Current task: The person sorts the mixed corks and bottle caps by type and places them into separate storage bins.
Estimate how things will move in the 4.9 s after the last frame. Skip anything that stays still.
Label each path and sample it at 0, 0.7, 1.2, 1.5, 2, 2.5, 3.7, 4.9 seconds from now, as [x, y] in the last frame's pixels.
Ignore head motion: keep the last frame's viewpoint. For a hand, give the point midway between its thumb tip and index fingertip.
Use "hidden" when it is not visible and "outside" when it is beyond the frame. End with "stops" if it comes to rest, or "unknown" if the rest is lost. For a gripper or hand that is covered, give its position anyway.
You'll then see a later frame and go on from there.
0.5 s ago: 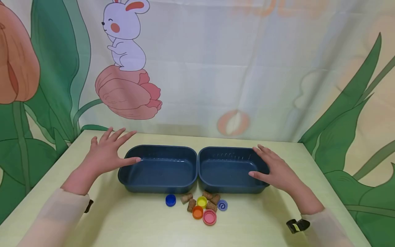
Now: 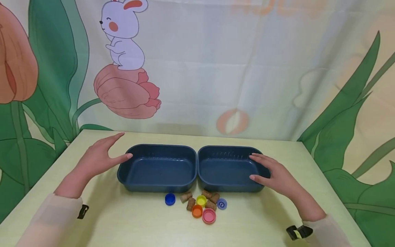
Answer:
left hand: [131, 142] [124, 147] [125, 152] [124, 153] [124, 155] [125, 158] stops
right hand: [240, 162] [236, 176] [233, 182] [231, 185] [225, 188] [220, 191] [215, 196] [215, 197]

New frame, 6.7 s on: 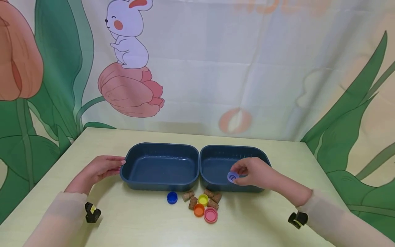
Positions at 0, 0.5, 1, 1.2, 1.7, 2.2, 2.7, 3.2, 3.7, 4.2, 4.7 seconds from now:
lavender bottle cap: [233, 177] [231, 163] [231, 155] [230, 153] [226, 148] [222, 149] [219, 151] [216, 154] [212, 157] [211, 160] [208, 162]
right hand: [224, 172] [223, 159] [223, 152] [221, 150] [219, 146] [214, 146] [212, 147] [209, 150] [205, 153] [204, 155] [202, 157]

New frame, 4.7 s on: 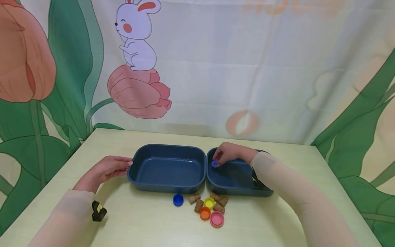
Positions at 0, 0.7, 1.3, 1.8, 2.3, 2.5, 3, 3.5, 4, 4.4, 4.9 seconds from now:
right hand: [209, 159] [208, 161] [207, 163] [209, 163] [210, 161] [211, 161] [215, 158] [224, 152] [231, 150] [233, 157] [234, 168]

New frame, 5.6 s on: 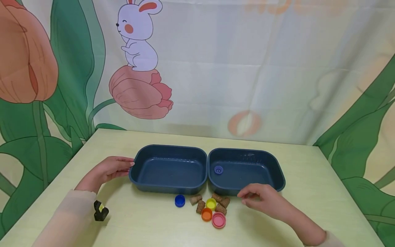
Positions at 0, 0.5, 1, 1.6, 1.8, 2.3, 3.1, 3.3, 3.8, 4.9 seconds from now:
brown cork: [225, 202] [225, 202] [225, 202] [225, 204] [225, 205] [225, 207] [228, 208] [228, 207] [226, 193] [224, 158]
right hand: [230, 191] [225, 195] [220, 194] [219, 197] [219, 197] [218, 197] [222, 199] [222, 198] [220, 186] [219, 155]

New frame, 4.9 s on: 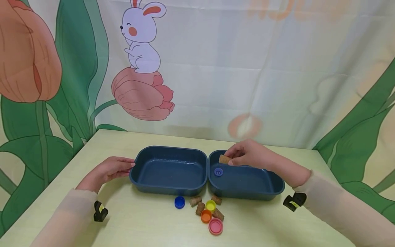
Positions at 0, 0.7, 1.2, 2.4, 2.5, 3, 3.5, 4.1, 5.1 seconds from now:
brown cork: [225, 160] [216, 141] [209, 133] [178, 127] [176, 127] [170, 133] [168, 143] [167, 154] [168, 159]
right hand: [219, 156] [212, 140] [205, 132] [177, 127] [176, 126] [170, 132] [167, 142] [167, 150] [167, 155]

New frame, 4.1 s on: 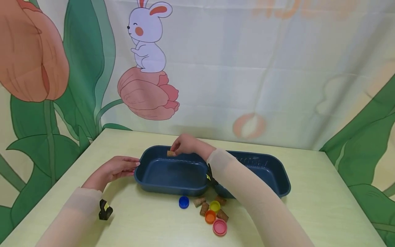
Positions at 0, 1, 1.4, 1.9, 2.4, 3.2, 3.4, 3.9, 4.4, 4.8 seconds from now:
brown cork: [172, 154] [173, 158] [173, 159] [170, 160] [171, 164] stops
right hand: [171, 150] [172, 154] [171, 155] [170, 155] [170, 159] [170, 161] [169, 161] [169, 161] [170, 160] [171, 153]

